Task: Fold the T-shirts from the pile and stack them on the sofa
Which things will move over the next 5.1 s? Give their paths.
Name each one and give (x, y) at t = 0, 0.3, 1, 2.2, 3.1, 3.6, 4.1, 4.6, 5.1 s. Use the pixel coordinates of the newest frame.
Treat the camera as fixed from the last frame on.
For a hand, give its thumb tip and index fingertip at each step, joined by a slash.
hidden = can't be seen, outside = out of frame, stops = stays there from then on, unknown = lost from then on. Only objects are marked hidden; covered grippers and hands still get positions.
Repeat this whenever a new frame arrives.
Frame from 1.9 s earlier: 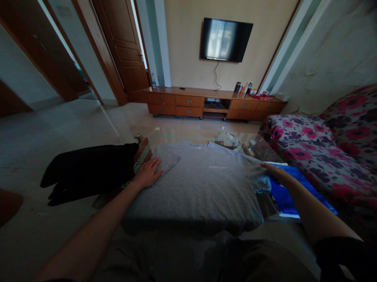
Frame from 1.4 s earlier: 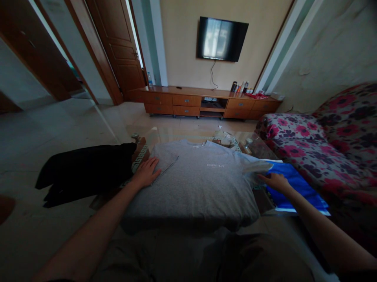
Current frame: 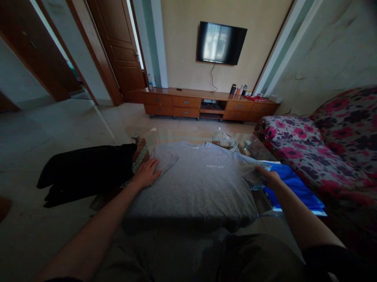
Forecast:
left hand: (160, 171)/(159, 161) (160, 171)/(159, 161) (160, 170)/(158, 161) (160, 171)/(159, 161) (160, 170)/(159, 161) (161, 163)/(160, 158) (166, 155)/(163, 149) (168, 155)/(162, 147) (167, 154)/(167, 147)

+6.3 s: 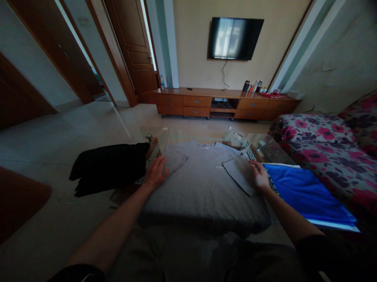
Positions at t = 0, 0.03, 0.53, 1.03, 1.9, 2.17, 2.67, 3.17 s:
grey T-shirt: (204, 182) (204, 183) (203, 193) (202, 188) (202, 198) (202, 200) (205, 192) (205, 187)
left hand: (168, 168)/(169, 160) (167, 168)/(167, 160) (139, 235)/(132, 245) (140, 232)/(138, 228) (119, 217)/(128, 217) (130, 228)/(144, 214) (114, 216)/(130, 199) (131, 192)/(128, 196)
right hand: (252, 164)/(248, 163) (256, 164)/(252, 162) (277, 255)/(279, 266) (265, 246)/(263, 242) (294, 221)/(276, 220) (285, 240)/(267, 223) (299, 214)/(286, 207) unknown

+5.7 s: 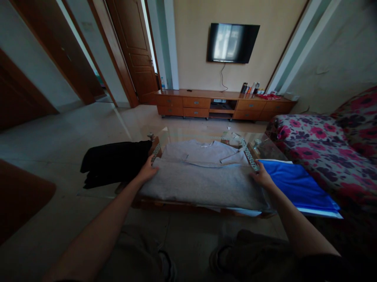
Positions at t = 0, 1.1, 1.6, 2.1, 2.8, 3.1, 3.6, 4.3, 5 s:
grey T-shirt: (204, 174) (204, 173) (204, 167) (204, 168) (204, 169) (203, 168) stops
left hand: (160, 168)/(157, 158) (154, 177)/(151, 175) (161, 176)/(158, 166) (151, 180)/(150, 181) (184, 172)/(184, 173) (193, 172)/(195, 164) (177, 160)/(177, 156) (176, 158)/(176, 158) (174, 158)/(172, 154)

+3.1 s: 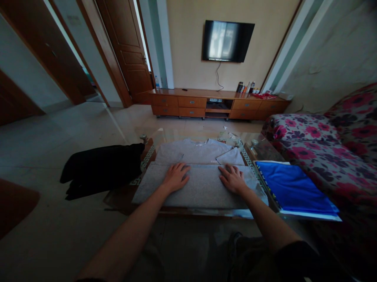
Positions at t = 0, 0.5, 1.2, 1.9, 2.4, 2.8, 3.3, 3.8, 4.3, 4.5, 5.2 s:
left hand: (188, 177)/(191, 169) (171, 165)/(172, 160) (171, 162)/(171, 162) (168, 163)/(166, 158) (174, 165)/(171, 157) (181, 170)/(180, 160) stops
right hand: (221, 177)/(220, 168) (234, 168)/(233, 164) (234, 164)/(235, 164) (238, 163)/(243, 160) (227, 167)/(232, 165) (217, 172)/(220, 163) unknown

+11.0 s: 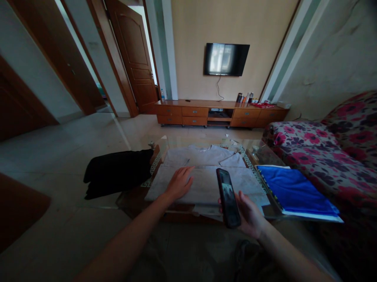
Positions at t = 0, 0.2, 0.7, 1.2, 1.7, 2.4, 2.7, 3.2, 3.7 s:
left hand: (192, 179)/(195, 168) (202, 184)/(207, 171) (202, 187)/(210, 174) (202, 188)/(210, 174) stops

